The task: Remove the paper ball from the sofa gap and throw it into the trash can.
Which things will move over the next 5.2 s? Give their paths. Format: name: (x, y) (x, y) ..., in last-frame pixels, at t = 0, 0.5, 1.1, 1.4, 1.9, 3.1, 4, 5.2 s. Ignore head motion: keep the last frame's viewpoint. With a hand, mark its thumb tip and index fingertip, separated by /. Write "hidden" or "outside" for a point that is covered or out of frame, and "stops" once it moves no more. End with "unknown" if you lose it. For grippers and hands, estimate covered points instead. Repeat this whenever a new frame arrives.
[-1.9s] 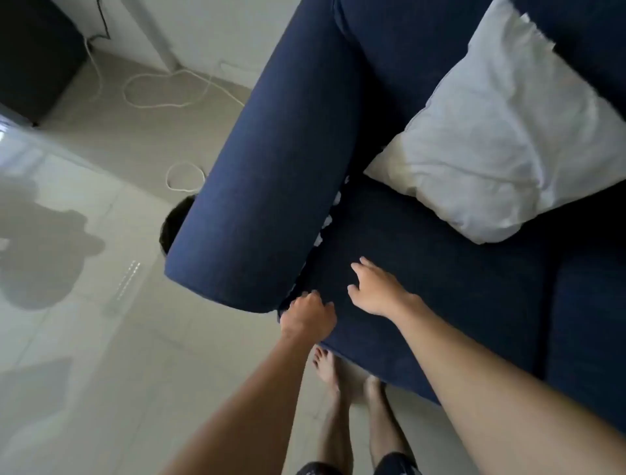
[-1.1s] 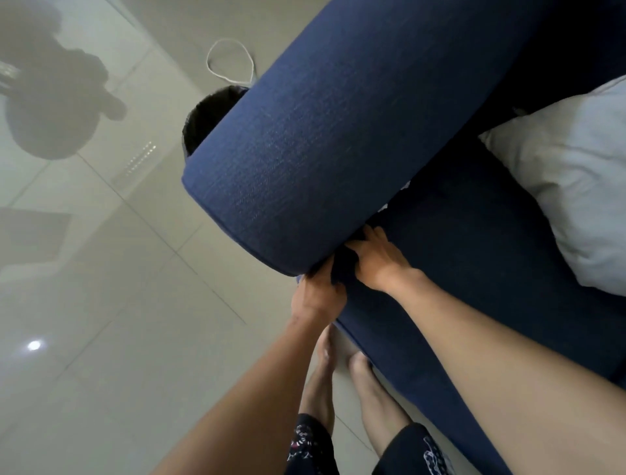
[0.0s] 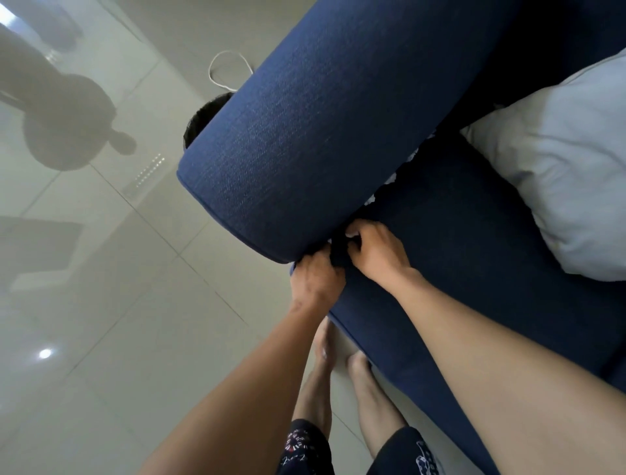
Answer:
crumpled paper ball: hidden (380, 203) (222, 12) (153, 48) (161, 92) hidden hidden hidden
crumpled paper ball: hidden (442, 184) (285, 3) (198, 22) (184, 79) hidden hidden hidden
crumpled paper ball: (370, 200) (370, 200) (370, 200) (370, 200) (370, 200) (370, 200) hidden (330, 2)
crumpled paper ball: (390, 179) (390, 179) (390, 179) (390, 179) (390, 179) (390, 179) hidden outside
left hand: (334, 265)/(331, 249) (385, 204)/(379, 196) (228, 12)/(236, 16) (154, 43)/(159, 44) (139, 53)/(139, 56) (418, 211)/(395, 204) (388, 211)/(370, 191) outside
right hand: (353, 240)/(349, 229) (433, 182)/(431, 183) (288, 1)/(283, 4) (200, 19)/(199, 20) (196, 31)/(206, 27) (454, 193)/(462, 175) (391, 191)/(384, 184) outside

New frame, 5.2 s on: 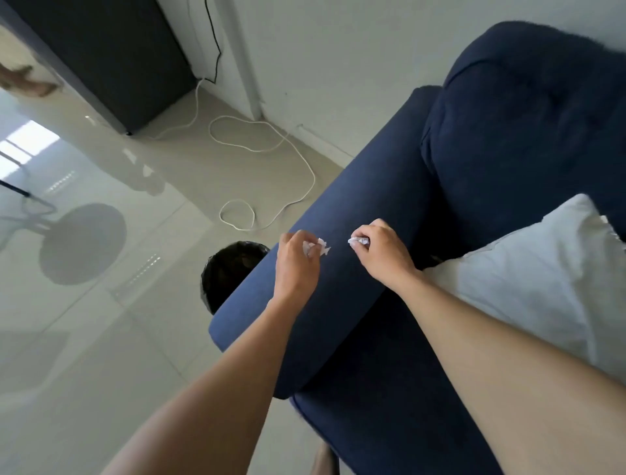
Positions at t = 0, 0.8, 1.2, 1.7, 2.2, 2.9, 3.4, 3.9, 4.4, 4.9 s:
crumpled paper ball: (315, 248) (209, 259) hidden hidden hidden hidden hidden hidden hidden hidden
crumpled paper ball: (359, 241) (216, 258) hidden hidden hidden hidden hidden hidden hidden hidden
crumpled paper ball: (388, 297) (388, 297) (388, 297) (388, 297) (388, 297) (386, 295) (384, 293) (409, 290) (380, 240) (238, 222)
crumpled paper ball: (400, 280) (400, 280) (400, 280) (400, 280) (400, 280) hidden hidden (440, 271) (433, 231) (281, 211)
left hand: (315, 242)/(318, 242) (192, 248)/(203, 253) (274, 238)/(269, 233) (402, 275)/(388, 257) (395, 324)/(383, 308) (390, 301)/(381, 284) (390, 303)/(382, 289) (407, 292)/(412, 289) (378, 242)/(387, 243) (243, 225)/(249, 222)
right hand: (353, 239)/(353, 242) (245, 230)/(238, 219) (312, 228)/(313, 213) (440, 277)/(442, 256) (421, 312)/(422, 295) (397, 287)/(394, 281) (401, 284)/(399, 283) (441, 269)/(440, 262) (434, 229)/(428, 233) (277, 208)/(281, 212)

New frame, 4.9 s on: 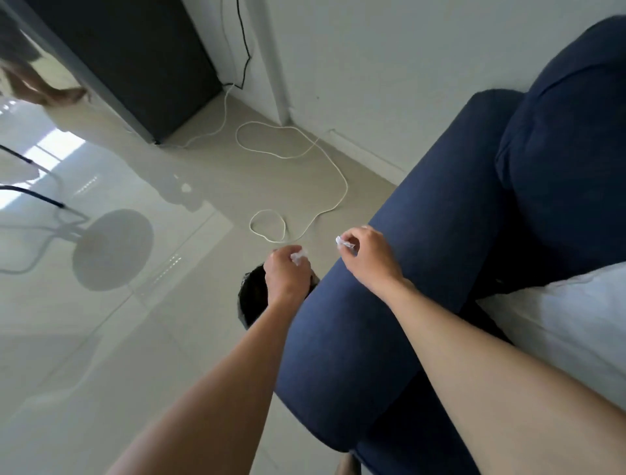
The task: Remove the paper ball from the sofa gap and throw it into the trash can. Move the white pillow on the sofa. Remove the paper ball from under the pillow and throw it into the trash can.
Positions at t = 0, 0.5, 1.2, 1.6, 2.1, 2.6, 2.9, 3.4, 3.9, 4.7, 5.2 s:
white pillow: (572, 318) (572, 318) (572, 318) (572, 318) (604, 334) (539, 352) (518, 389) (502, 425) stops
crumpled paper ball: (298, 257) (241, 268) hidden hidden hidden hidden hidden hidden hidden hidden hidden
crumpled paper ball: (344, 243) (273, 263) hidden hidden hidden hidden hidden hidden hidden hidden hidden
left hand: (302, 259)/(310, 256) (242, 271)/(238, 267) (416, 237)/(404, 221) outside/(609, 257) outside outside outside/(602, 417) (621, 468)/(596, 409) (619, 378)/(593, 332) (519, 308)/(512, 290) (510, 301)/(503, 291)
right hand: (341, 240)/(343, 244) (284, 259)/(278, 253) (460, 244)/(460, 227) outside outside outside outside outside outside (537, 319)/(539, 300) (516, 308)/(521, 299)

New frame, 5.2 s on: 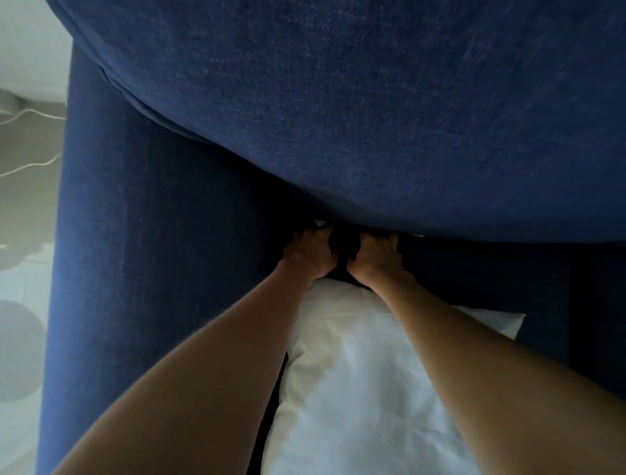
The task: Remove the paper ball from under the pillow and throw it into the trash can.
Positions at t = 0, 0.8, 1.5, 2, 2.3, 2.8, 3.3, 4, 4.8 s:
crumpled paper ball: (320, 223) (346, 254) (255, 368) outside outside outside hidden hidden hidden
crumpled paper ball: (377, 238) (384, 255) (350, 352) outside outside outside hidden hidden hidden
left hand: (338, 247)/(333, 230) (348, 264)/(332, 253) (249, 394)/(262, 385) outside outside outside (7, 473)/(19, 406) (414, 318)/(390, 274) (436, 262)/(433, 232)
right hand: (347, 253)/(354, 230) (382, 263)/(380, 251) (347, 368)/(344, 355) outside outside outside (82, 429)/(109, 358) (460, 313)/(463, 273) (450, 266)/(443, 235)

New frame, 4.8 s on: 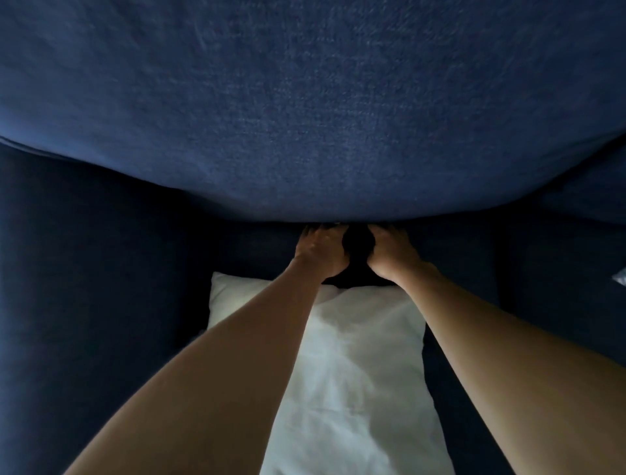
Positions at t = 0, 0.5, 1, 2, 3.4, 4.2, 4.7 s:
crumpled paper ball: hidden hidden (317, 262) outside hidden hidden hidden
crumpled paper ball: hidden hidden (365, 257) outside hidden hidden hidden
left hand: (349, 246)/(348, 218) (346, 247)/(339, 224) (321, 277)/(316, 257) outside outside (354, 285)/(332, 245) (410, 253)/(401, 224)
right hand: (367, 248)/(361, 220) (375, 242)/(365, 219) (360, 263)/(361, 251) outside outside (406, 281)/(411, 258) (440, 261)/(439, 226)

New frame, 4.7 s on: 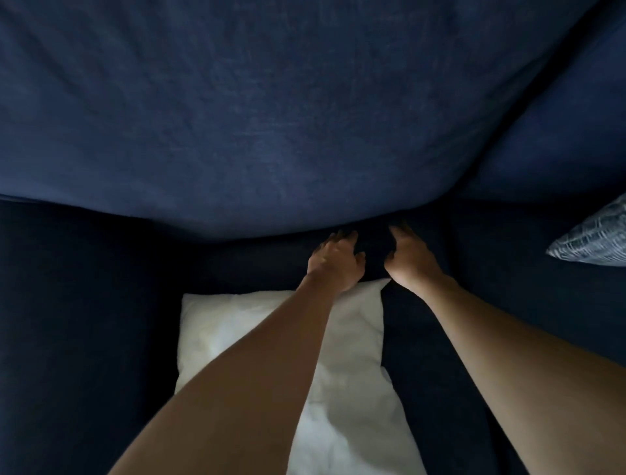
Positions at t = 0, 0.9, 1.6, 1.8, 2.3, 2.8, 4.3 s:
crumpled paper ball: hidden hidden (334, 235) (270, 245) (16, 385) outside hidden
crumpled paper ball: hidden hidden (378, 217) (332, 228) (60, 343) outside hidden
left hand: (361, 251)/(353, 227) (375, 237)/(363, 214) (335, 235)/(329, 222) (268, 244)/(259, 243) (1, 394)/(25, 381) outside outside
right hand: (390, 255)/(387, 224) (399, 219)/(396, 196) (379, 213)/(379, 216) (324, 223)/(333, 225) (36, 349)/(73, 339) outside outside

